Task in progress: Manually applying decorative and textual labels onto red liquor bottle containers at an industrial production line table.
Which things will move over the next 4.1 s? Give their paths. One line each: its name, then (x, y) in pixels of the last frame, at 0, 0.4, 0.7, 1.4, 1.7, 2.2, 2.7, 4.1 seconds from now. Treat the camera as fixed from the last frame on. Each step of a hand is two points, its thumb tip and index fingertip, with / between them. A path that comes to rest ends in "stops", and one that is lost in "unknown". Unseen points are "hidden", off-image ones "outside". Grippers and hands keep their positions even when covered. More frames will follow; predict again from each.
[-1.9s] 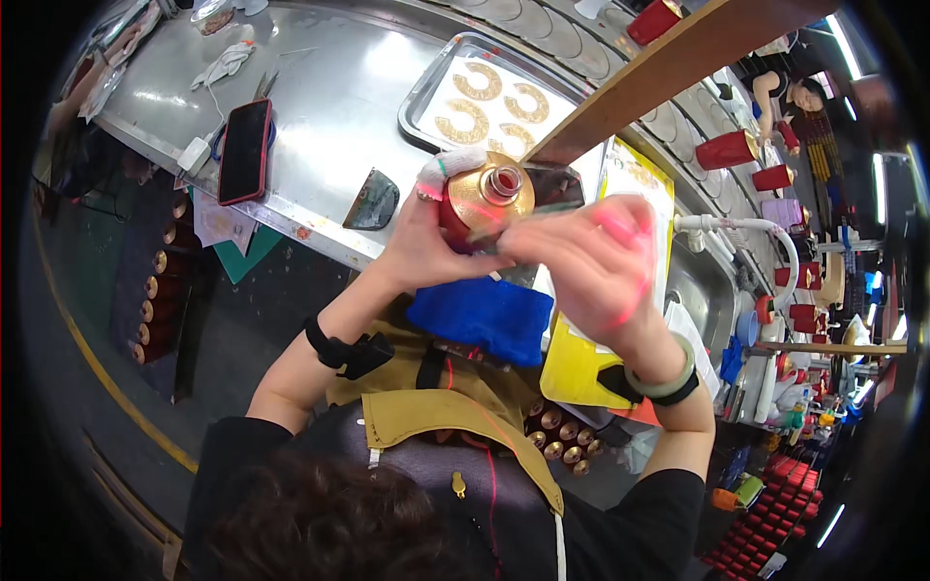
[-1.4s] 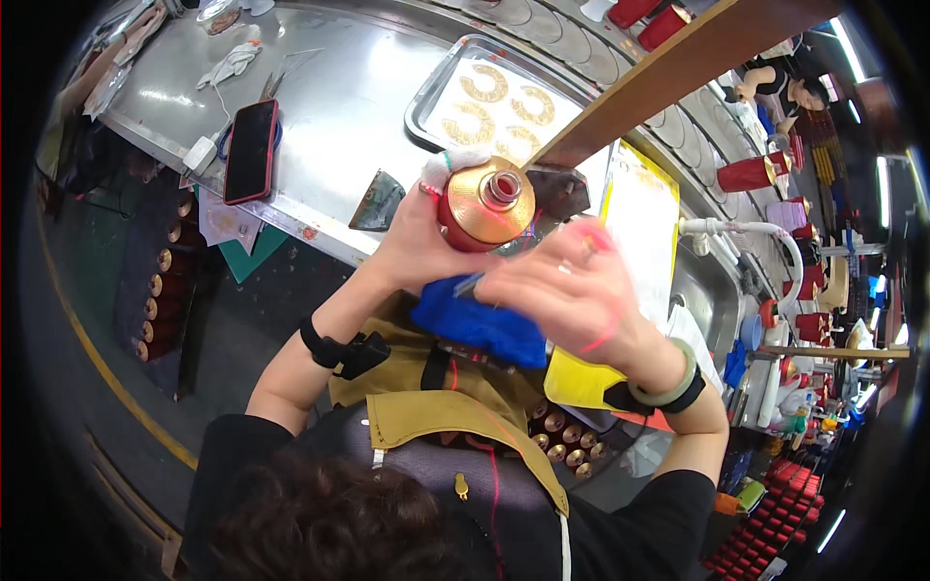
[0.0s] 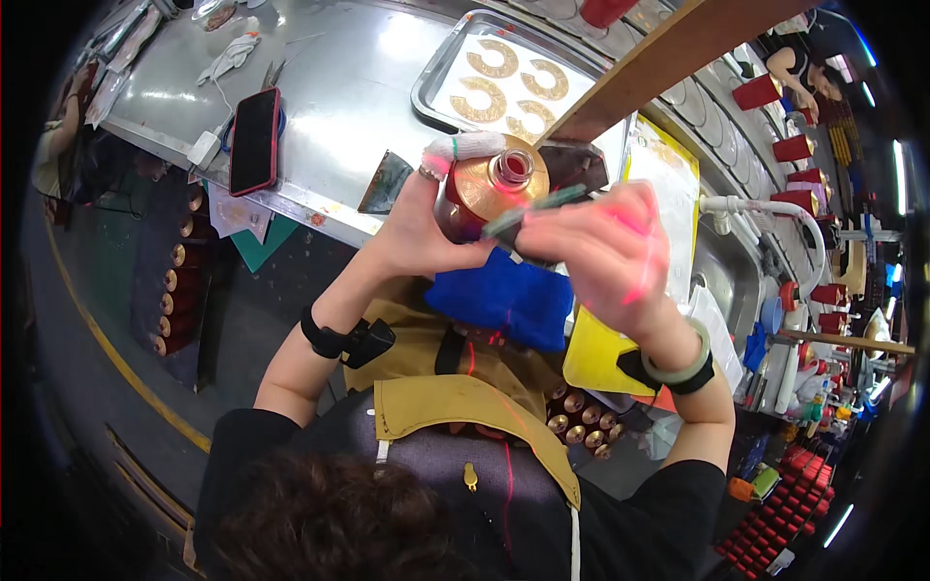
red bottle with gold shoulder: (490, 190) (496, 189) (488, 195) (485, 192) (478, 187) (478, 181) (473, 172) (469, 217)
black squeegee with green edge: (532, 215) (512, 254) (514, 246) (505, 251) (494, 264) (516, 194) (512, 196) (542, 165)
left hand: (495, 247)/(491, 153) (513, 231)/(490, 141) (501, 253)/(499, 159) (502, 236)/(484, 143) (489, 242)/(479, 144) (487, 232)/(476, 134) (494, 228)/(471, 128) (501, 258)/(469, 163)
right hand: (555, 257)/(530, 252) (551, 270)/(528, 260) (551, 262)/(531, 253) (546, 260)/(519, 256) (536, 279)/(514, 268) (536, 252)/(519, 231) (546, 233)/(524, 214) (541, 174)/(522, 131)

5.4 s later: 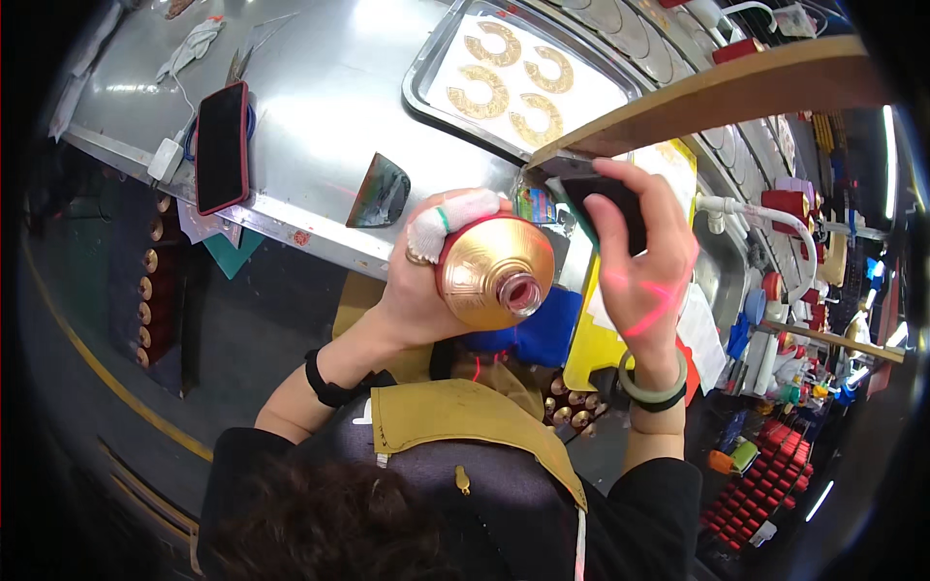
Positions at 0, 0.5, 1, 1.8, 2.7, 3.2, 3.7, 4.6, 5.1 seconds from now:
red bottle with gold shoulder: (493, 270) (492, 211) (509, 210) (505, 200) (501, 196) (503, 198) (497, 172) (556, 281) (574, 278)
black squeegee with green edge: (599, 212) (553, 230) (542, 248) (529, 271) (590, 180) (595, 173) (640, 261) (601, 299) (590, 289)
left hand: (524, 304)/(493, 210) (517, 254)/(490, 158) (536, 241)/(478, 181) (512, 251)/(508, 150) (523, 247)/(488, 143) (521, 247)/(474, 156) (526, 229)/(470, 101) (584, 239)/(549, 229) (627, 278)/(607, 173)
right hand: (593, 209)/(601, 174) (591, 253)/(590, 234) (519, 313)/(495, 290) (550, 306)/(539, 303) (604, 155)/(597, 131) (613, 142)/(609, 120) (654, 244)/(650, 225) (599, 285)/(604, 242) (582, 273)/(601, 232)

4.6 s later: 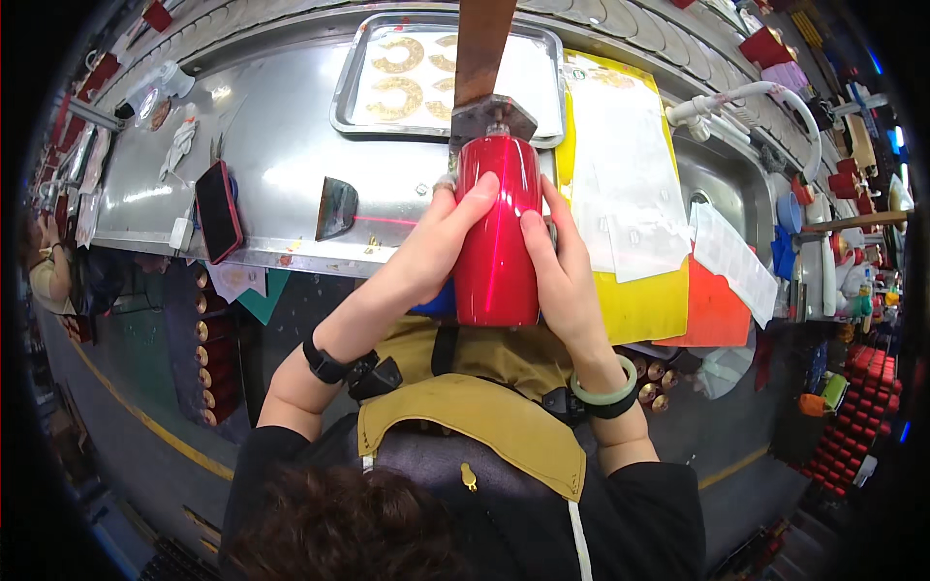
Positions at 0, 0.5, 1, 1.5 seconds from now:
red bottle with gold shoulder: (497, 229) (490, 213) (510, 210) (510, 210)
black squeegee with green edge: (551, 232) (538, 227) (588, 241) (614, 102)
left hand: (489, 174)/(485, 186) (482, 176)/(452, 101) unknown
right hand: (529, 214)/(541, 177) (513, 210)/(535, 169) (573, 219)/(583, 187) (615, 106)/(612, 83)

